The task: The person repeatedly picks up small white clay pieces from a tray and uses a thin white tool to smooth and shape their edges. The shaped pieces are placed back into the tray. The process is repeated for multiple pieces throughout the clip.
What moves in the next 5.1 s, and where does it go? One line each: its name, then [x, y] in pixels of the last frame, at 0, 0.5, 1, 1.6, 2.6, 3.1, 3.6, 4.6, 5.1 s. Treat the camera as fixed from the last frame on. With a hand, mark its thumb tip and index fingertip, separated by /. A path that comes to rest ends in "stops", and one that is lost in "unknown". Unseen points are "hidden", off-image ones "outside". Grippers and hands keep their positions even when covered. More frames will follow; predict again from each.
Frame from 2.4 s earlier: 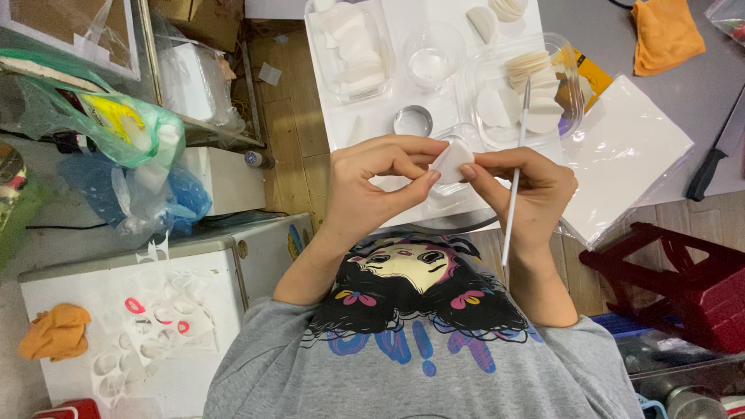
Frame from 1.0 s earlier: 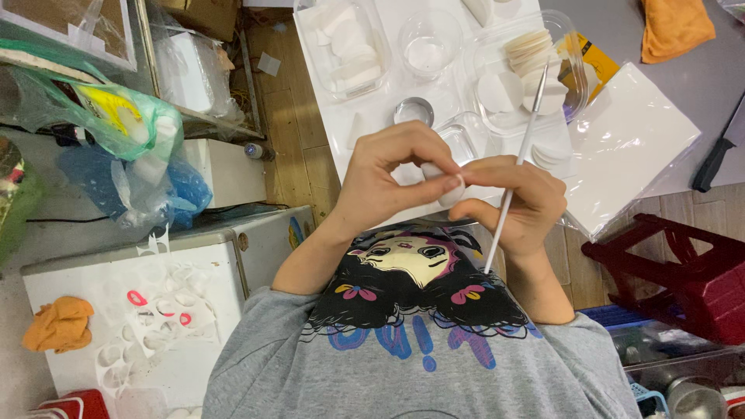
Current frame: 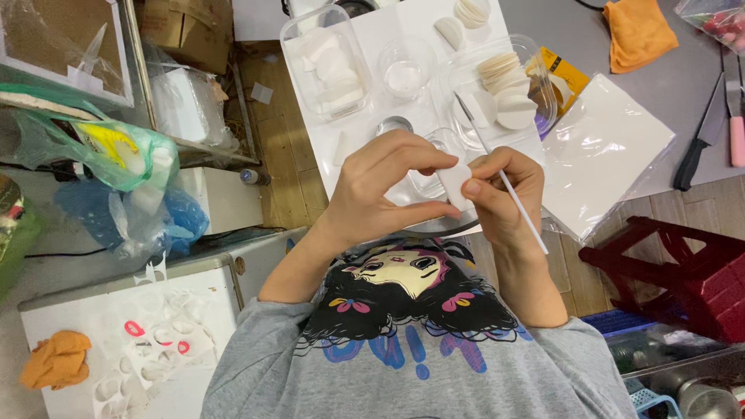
thin white brush: [501, 172] [514, 193] [525, 174] [505, 176] [492, 176] [578, 200] [591, 183] [550, 200] [560, 187]
white layered wafer ball: [455, 184] [459, 198] [467, 195] [458, 192] [441, 186] [443, 2] [444, 8] [446, 26] [446, 26]
left hand: [452, 207]/[447, 159] [424, 181]/[438, 170] [462, 218]/[464, 167] [441, 231]/[448, 157] [434, 207]/[444, 155] [449, 27]/[430, 1] unknown
right hand: [467, 184]/[478, 177] [471, 198]/[479, 189] [491, 229]/[505, 190] [477, 221]/[489, 194] [460, 215]/[474, 191] [554, 204]/[549, 196] [540, 174]/[547, 170] [533, 219]/[534, 172] [533, 203]/[529, 163]

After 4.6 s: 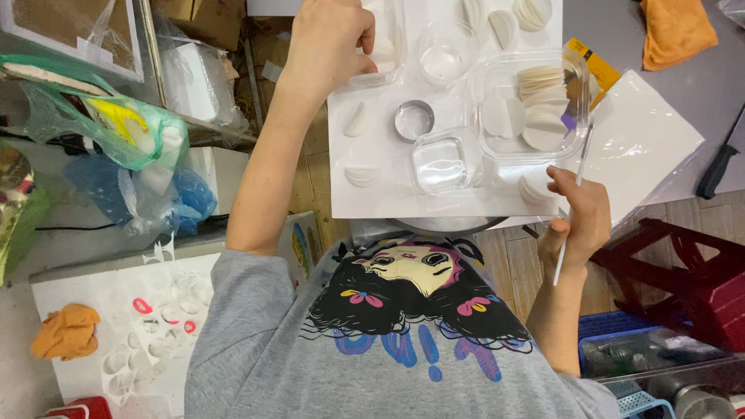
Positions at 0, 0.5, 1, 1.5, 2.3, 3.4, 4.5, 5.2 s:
thin white brush: [573, 204] [585, 190] [547, 141] [532, 102] [543, 110] [589, 118] [580, 119] [565, 140]
white wafer disc: hidden hidden hidden hidden [495, 108] [520, 128] [510, 121] [493, 137]
left hand: [371, 69]/[358, 48] [356, 43]/[354, 32] [368, 53]/[362, 41] [344, 47]/[338, 36] [353, 46]/[351, 39] [359, 22]/[349, 14] [357, 20]/outside [493, 112]/[505, 83]
right hand: [554, 222]/[557, 174] [555, 206]/[552, 164] [513, 142]/[520, 124] [514, 123]/[511, 97] [517, 129]/[510, 107] [539, 129]/[550, 122] [526, 118]/[543, 113] [512, 143]/[528, 139]

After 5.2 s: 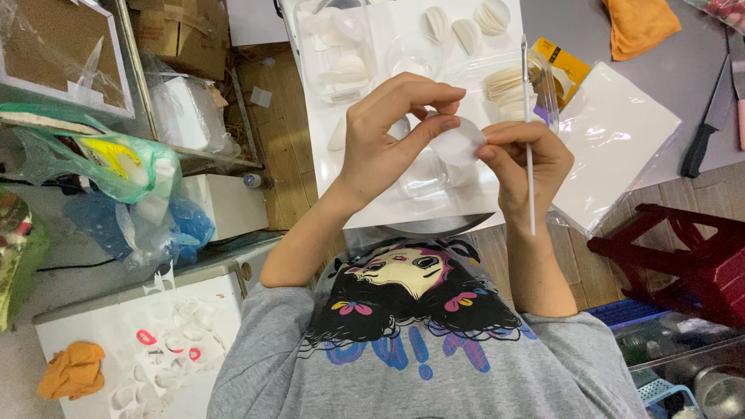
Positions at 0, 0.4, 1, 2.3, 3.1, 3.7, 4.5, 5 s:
thin white brush: [529, 137] [530, 147] [623, 205] [593, 167] [579, 164] [530, 179] [526, 188] [495, 201]
white wafer disc: [458, 142] [465, 149] [577, 175] [564, 149] [526, 143] [478, 181] [469, 217] [465, 249]
left hand: [451, 120]/[456, 92] [473, 143]/[478, 104] [478, 118]/[481, 85] [486, 107]/[499, 104] [488, 107]/[490, 97] [479, 171]/[492, 146] [444, 209]/[455, 193] [428, 238]/[451, 212]
right hand: [479, 145]/[494, 140] [482, 162]/[497, 150] [589, 183]/[594, 184] [572, 158]/[574, 157] [541, 149]/[546, 148] [495, 188]/[497, 183] [498, 213]/[499, 204] [515, 234]/[490, 239]

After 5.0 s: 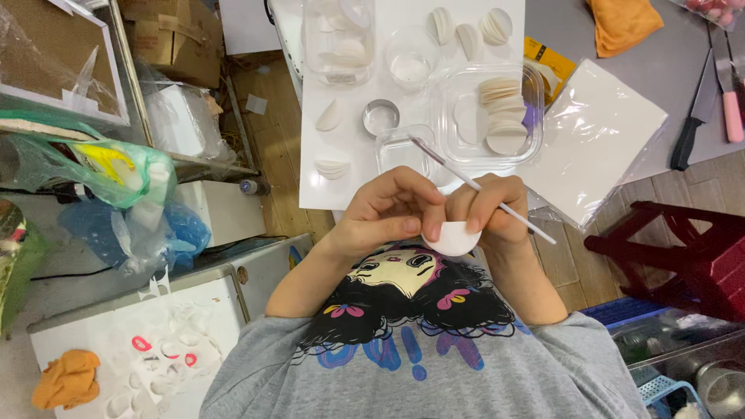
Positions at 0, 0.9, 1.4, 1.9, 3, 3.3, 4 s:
thin white brush: [481, 190] [491, 159] [502, 165] [494, 173] [476, 185] [461, 144] [509, 213]
white wafer disc: [452, 237] [449, 198] [450, 189] [437, 191] [388, 184] [335, 191] [395, 209]
left hand: [415, 227]/[437, 201] [423, 212]/[419, 198] [425, 221]/[423, 182] [429, 217]/[416, 181] [366, 200]/[383, 170] [314, 207]/[329, 187] [362, 217]/[390, 201]
right hand: [501, 221]/[477, 228] [457, 177]/[460, 179] [463, 181]/[468, 169] [453, 187]/[456, 176] [440, 204]/[435, 175] [419, 150]/[425, 150] [491, 243]/[452, 215]

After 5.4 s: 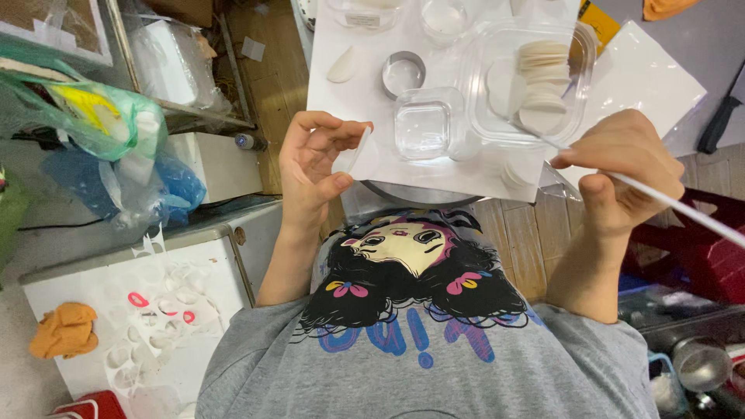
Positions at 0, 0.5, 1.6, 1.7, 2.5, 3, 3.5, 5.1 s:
thin white brush: [623, 179] [529, 208] [571, 236] [565, 236] [541, 207] [523, 175] [517, 134] [474, 168]
white wafer disc: [355, 155] [394, 163] [472, 215] [471, 215] [461, 200] [445, 184] [363, 157] [429, 198]
folded white wafer piece: [516, 175] [504, 190] [482, 219] [480, 218] [468, 187] hidden hidden hidden
left hand: [352, 175]/[335, 121] [385, 184]/[371, 125] [444, 240]/[457, 199] [444, 241]/[457, 200] [440, 199]/[450, 189] [446, 187]/[435, 173] [351, 147]/[344, 132] [418, 180]/[427, 164]
right hand: [593, 178]/[567, 151] [503, 200]/[508, 191] [502, 238]/[487, 233] [495, 241]/[483, 233] [478, 199]/[484, 209] [461, 179]/[476, 165] [456, 134]/[451, 111] [443, 188]/[443, 159]

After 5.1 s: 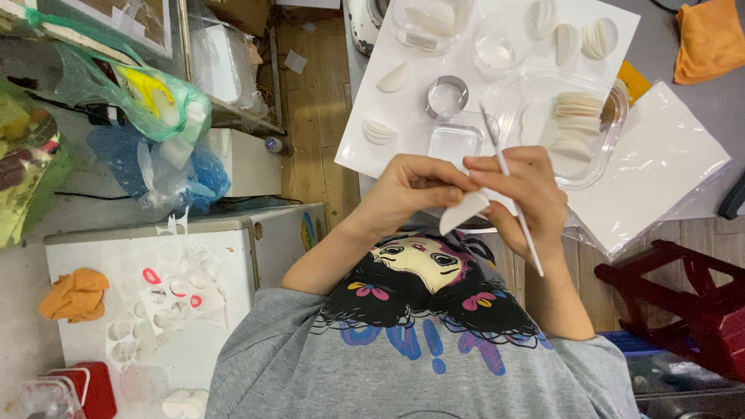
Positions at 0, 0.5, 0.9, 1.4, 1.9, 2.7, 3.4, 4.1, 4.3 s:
thin white brush: [511, 189] [576, 207] [583, 206] [554, 172] [551, 170] [531, 180] [530, 170] [530, 175] [523, 187]
white wafer disc: [463, 212] [533, 204] [531, 193] [492, 144] [484, 145] [477, 160] [482, 165] [488, 181] [482, 199]
right hand: [480, 203]/[483, 176] [546, 202]/[547, 187] [553, 189]/[563, 184] [506, 155]/[524, 152] [502, 146]/[518, 141] [481, 164]/[502, 158] [486, 166]/[496, 152] [495, 180]/[499, 167] [487, 196]/[488, 181]

